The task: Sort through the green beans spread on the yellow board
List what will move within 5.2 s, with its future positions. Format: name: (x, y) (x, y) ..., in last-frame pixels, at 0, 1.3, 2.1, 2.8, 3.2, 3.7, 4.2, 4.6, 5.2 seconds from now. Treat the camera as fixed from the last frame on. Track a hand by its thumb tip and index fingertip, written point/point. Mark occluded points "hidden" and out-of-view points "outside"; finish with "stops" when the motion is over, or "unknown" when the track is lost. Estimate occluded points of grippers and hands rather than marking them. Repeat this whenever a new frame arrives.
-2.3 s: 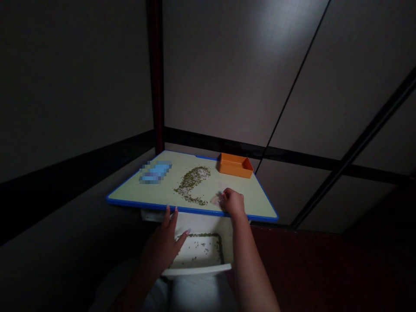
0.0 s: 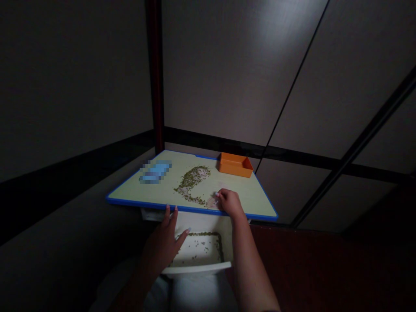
small translucent pink scraper: (213, 201) (215, 200) (226, 196) (226, 196) (220, 198) (216, 200) (212, 200) (213, 199) (216, 197)
right hand: (218, 194)/(217, 198) (221, 193)/(219, 196) (233, 192)/(231, 194) (234, 191)/(232, 193) (226, 193)/(225, 195) (222, 194)/(220, 197) (218, 194)/(217, 196) (220, 192)/(219, 195) (223, 191)/(222, 194)

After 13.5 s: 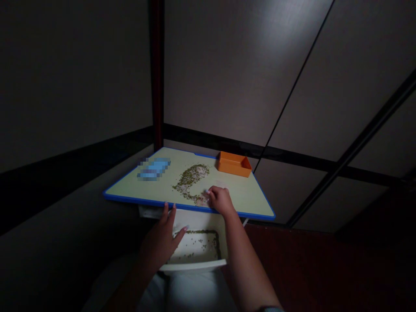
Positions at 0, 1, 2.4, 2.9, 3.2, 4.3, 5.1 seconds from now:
small translucent pink scraper: (202, 198) (205, 198) (212, 195) (219, 194) (218, 195) (216, 196) (218, 193)
right hand: (209, 192)/(207, 195) (210, 193)/(208, 197) (218, 190)/(217, 193) (227, 189)/(224, 191) (225, 192)/(223, 194) (223, 191)/(222, 194) (225, 190)/(224, 191)

